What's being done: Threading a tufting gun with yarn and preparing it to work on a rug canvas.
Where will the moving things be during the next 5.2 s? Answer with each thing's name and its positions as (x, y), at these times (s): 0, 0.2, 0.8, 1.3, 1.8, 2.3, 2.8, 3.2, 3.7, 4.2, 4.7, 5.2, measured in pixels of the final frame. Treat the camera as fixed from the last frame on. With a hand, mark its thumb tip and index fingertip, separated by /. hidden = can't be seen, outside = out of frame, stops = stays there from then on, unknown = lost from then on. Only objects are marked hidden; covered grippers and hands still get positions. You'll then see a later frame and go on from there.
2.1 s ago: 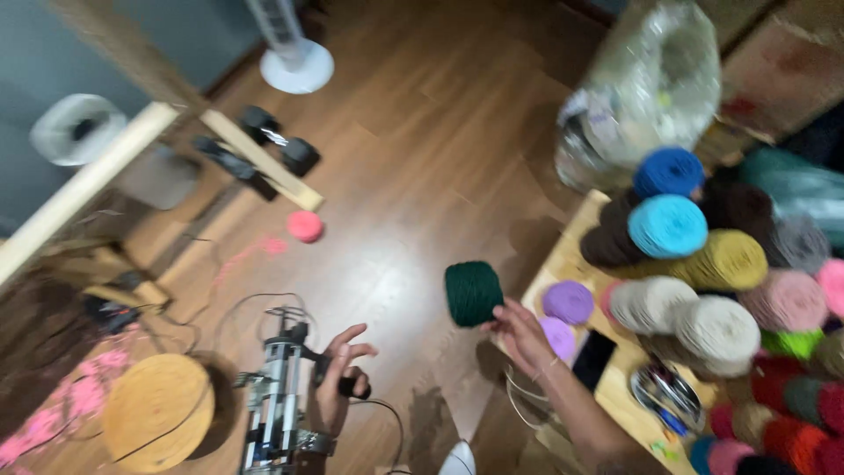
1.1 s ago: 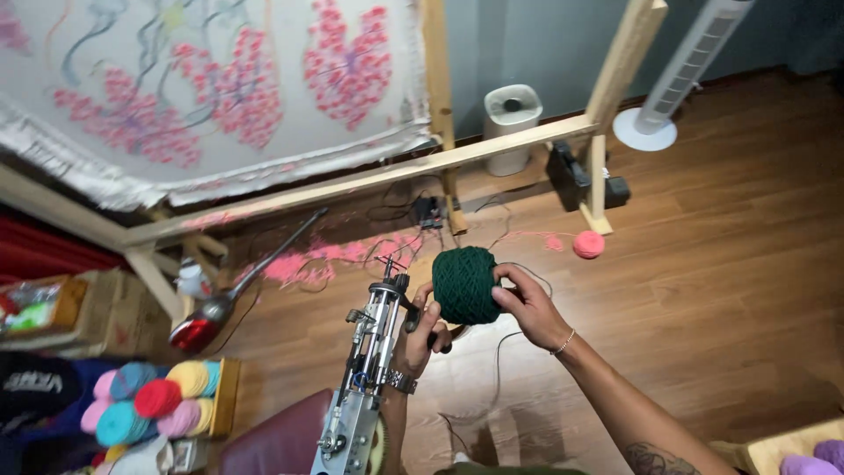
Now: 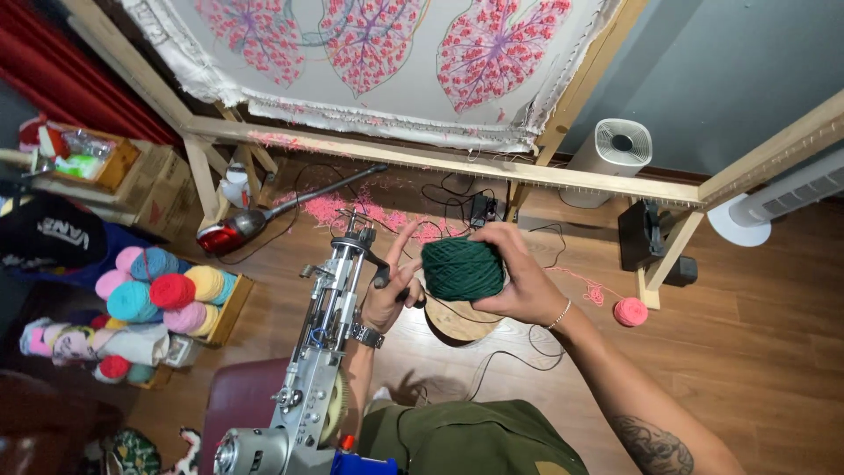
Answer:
dark green yarn ball: (462, 269) (445, 253) (397, 241) (414, 252) (440, 266) (492, 269) (464, 278) (452, 277) (456, 283) (447, 294) (449, 298) (452, 290)
metal tufting gun with blue handle: (316, 369) (296, 335) (256, 302) (266, 315) (290, 333) (300, 339) (306, 335) (305, 336) (306, 340) (317, 346) stops
left hand: (409, 273)/(409, 223) (404, 257)/(401, 206) (374, 256)/(398, 214) (382, 257)/(408, 222) (414, 277)/(426, 235) (427, 281)/(440, 229) (430, 293)/(446, 225) (430, 275)/(441, 245) (426, 294)/(441, 235) (440, 302)/(440, 254) (435, 305)/(432, 257) (436, 298)/(445, 252)
right hand: (472, 307)/(471, 238) (449, 286)/(456, 215) (426, 251)/(428, 235) (456, 255)/(457, 252) (448, 313)/(466, 245) (503, 293)/(505, 260) (487, 288)/(451, 302) (482, 295)/(488, 235) (470, 283)/(475, 247) (455, 275)/(443, 255) (471, 270)/(473, 264) (522, 260)/(514, 263)

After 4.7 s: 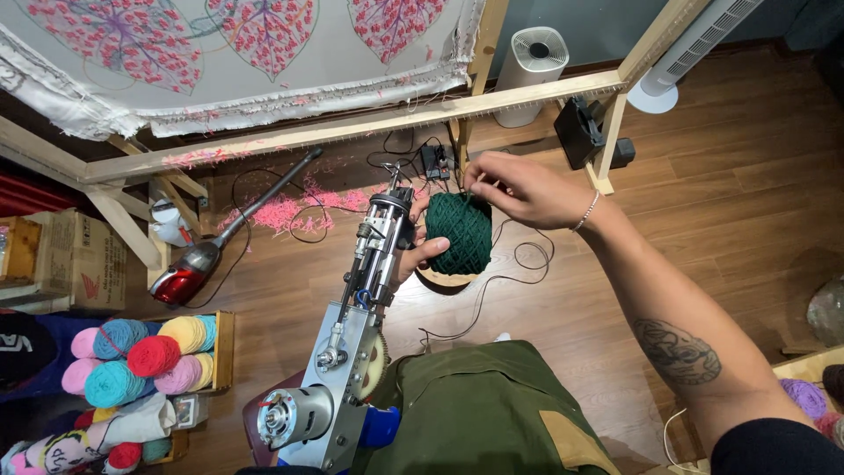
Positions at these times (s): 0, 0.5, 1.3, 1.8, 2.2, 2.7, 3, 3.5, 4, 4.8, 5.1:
dark green yarn ball: (458, 234) (453, 228) (392, 208) (384, 188) (373, 146) (435, 97) (492, 106) (532, 175) (578, 271) (530, 313) (563, 298)
metal tufting gun with blue handle: (346, 332) (341, 330) (275, 335) (256, 310) (259, 290) (233, 265) (185, 213) (126, 121) (227, 105) (384, 164) (398, 156)
left hand: (447, 245)/(425, 202) (443, 240)/(431, 196) (370, 219)/(376, 189) (361, 198)/(367, 165) (359, 183)/(364, 178) (317, 153)/(325, 172) (271, 115)/(271, 131) (224, 69)/(223, 76) (309, 101)/(311, 107) (435, 178)/(429, 188) (447, 171)/(438, 178)
right hand: (474, 196)/(472, 191) (506, 177)/(500, 183) (621, 239)/(622, 240) (489, 226)/(490, 185) (375, 180)/(362, 98) (432, 107)/(431, 57) (515, 81)/(473, 82) (542, 159)/(543, 159) (606, 271)/(591, 271) (520, 311)/(549, 314) (544, 304)/(581, 307)

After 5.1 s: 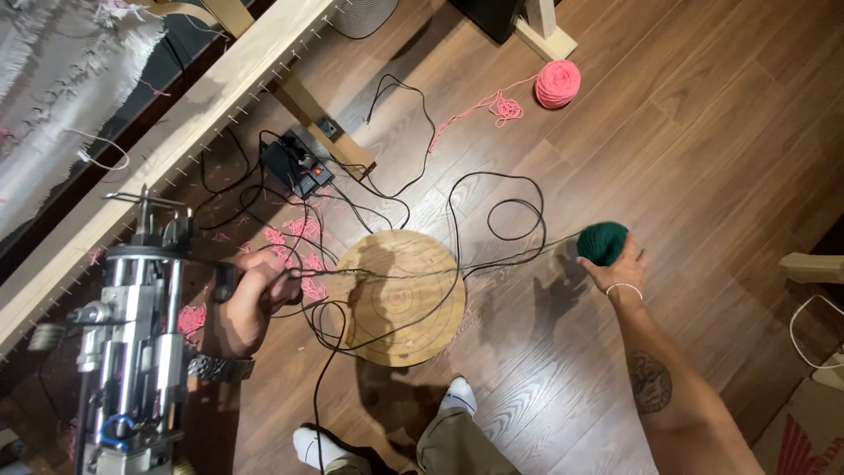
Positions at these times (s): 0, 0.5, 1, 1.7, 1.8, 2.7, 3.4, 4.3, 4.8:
dark green yarn ball: (601, 244) (536, 237) (536, 237) (536, 237) (536, 237) (536, 237) (536, 244) (784, 142) (676, 206)
metal tufting gun with blue handle: (132, 356) (115, 362) (51, 363) (86, 336) (90, 323) (169, 271) (152, 277) outside outside
round wooden stool: (398, 297) (398, 297) (397, 303) (435, 338) (472, 343) (628, 408) (628, 400) stops
left hand: (275, 264)/(271, 290) (269, 256)/(283, 269) (219, 263)/(236, 277) (252, 252)/(262, 269) (254, 247)/(264, 263) (303, 237)/(306, 253) (239, 255)/(247, 264) (186, 178)/(209, 216) (309, 192)/(314, 228)
right hand: (578, 263)/(632, 233) (458, 300)/(475, 283) (451, 300)/(459, 300) (487, 347)/(477, 347) (517, 371)/(503, 370) (582, 436)/(569, 425) (516, 260)/(556, 223) (772, 173)/outside (680, 231)/(734, 162)

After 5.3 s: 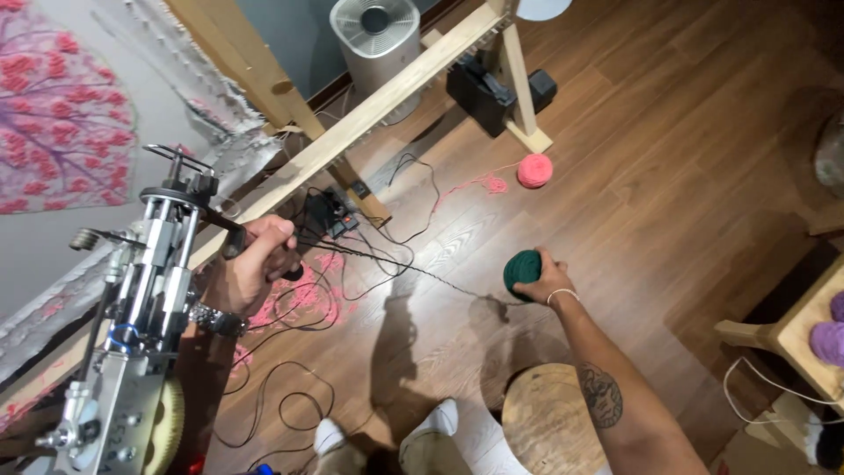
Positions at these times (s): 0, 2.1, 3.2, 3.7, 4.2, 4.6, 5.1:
dark green yarn ball: (524, 273) (430, 335) stops
metal tufting gun with blue handle: (132, 346) outside (19, 407) (41, 404) (19, 437) (1, 467) outside
left hand: (282, 225)/(285, 246) (52, 273)/(43, 291) (161, 224)/(166, 237) (200, 228)/(203, 242) (189, 256)/(195, 269) (163, 278)/(167, 295) (64, 285)/(81, 301)

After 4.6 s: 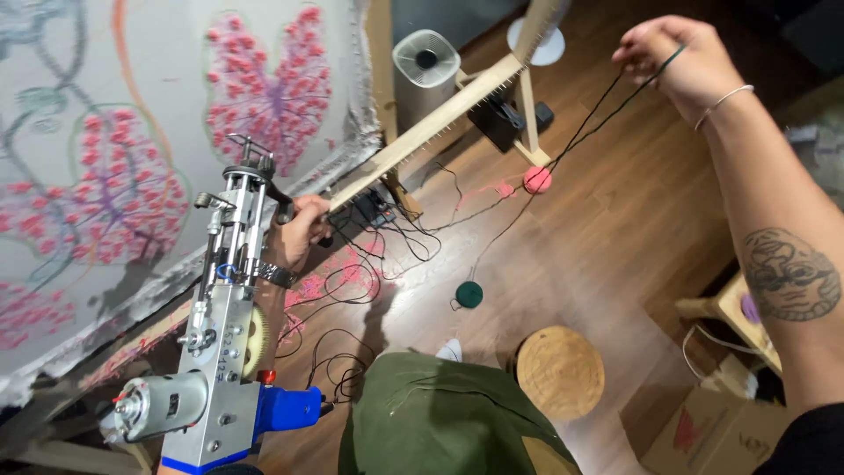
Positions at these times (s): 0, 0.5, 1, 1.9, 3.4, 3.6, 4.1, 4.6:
metal tufting gun with blue handle: (219, 323) (186, 336) (175, 333) (249, 318) (318, 304) (322, 304) (319, 317) (305, 326)
left hand: (322, 204)/(322, 217) (277, 196)/(282, 210) (212, 202)/(188, 230) (193, 204)/(200, 208) (274, 232)/(274, 220) (275, 236)/(277, 222) (277, 240)/(280, 224) (255, 254)/(263, 245)
right hand: (638, 30)/(627, 41) (301, 222)/(293, 192) (296, 162)/(301, 174) (222, 211)/(222, 209) (283, 198)/(278, 208) (265, 208)/(260, 216) (270, 213)/(265, 217) (269, 220)/(267, 221)

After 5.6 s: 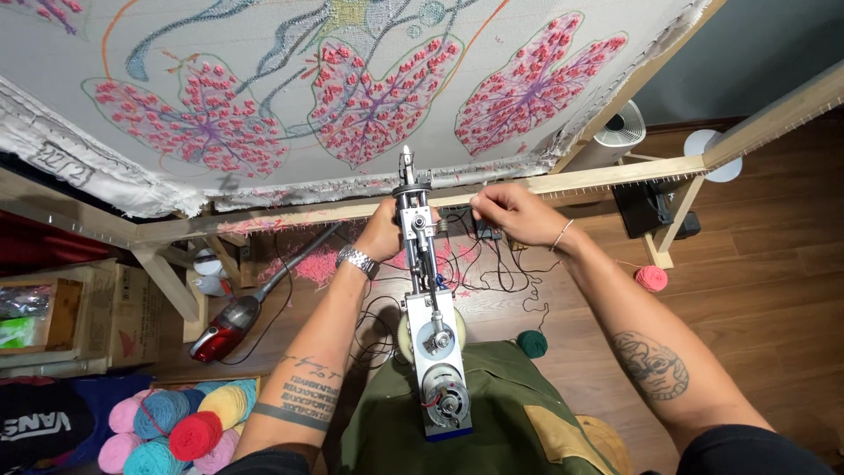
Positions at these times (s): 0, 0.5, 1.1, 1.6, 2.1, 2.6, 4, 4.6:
metal tufting gun with blue handle: (429, 301) (428, 305) (428, 320) (446, 346) (489, 390) (516, 397) (499, 349) (499, 349)
left hand: (429, 220)/(436, 216) (435, 226)/(443, 220) (466, 254)/(472, 249) (490, 287)/(499, 281) (535, 325)/(543, 320) (561, 329)/(566, 321) (527, 287)/(533, 283) (528, 288)/(531, 285)
right hand: (473, 206)/(481, 221) (461, 213)/(455, 199) (493, 238)/(476, 243) (539, 305)/(545, 297) (590, 338)/(581, 347) (620, 386)/(608, 359) (576, 327)/(566, 316) (570, 325)/(565, 321)

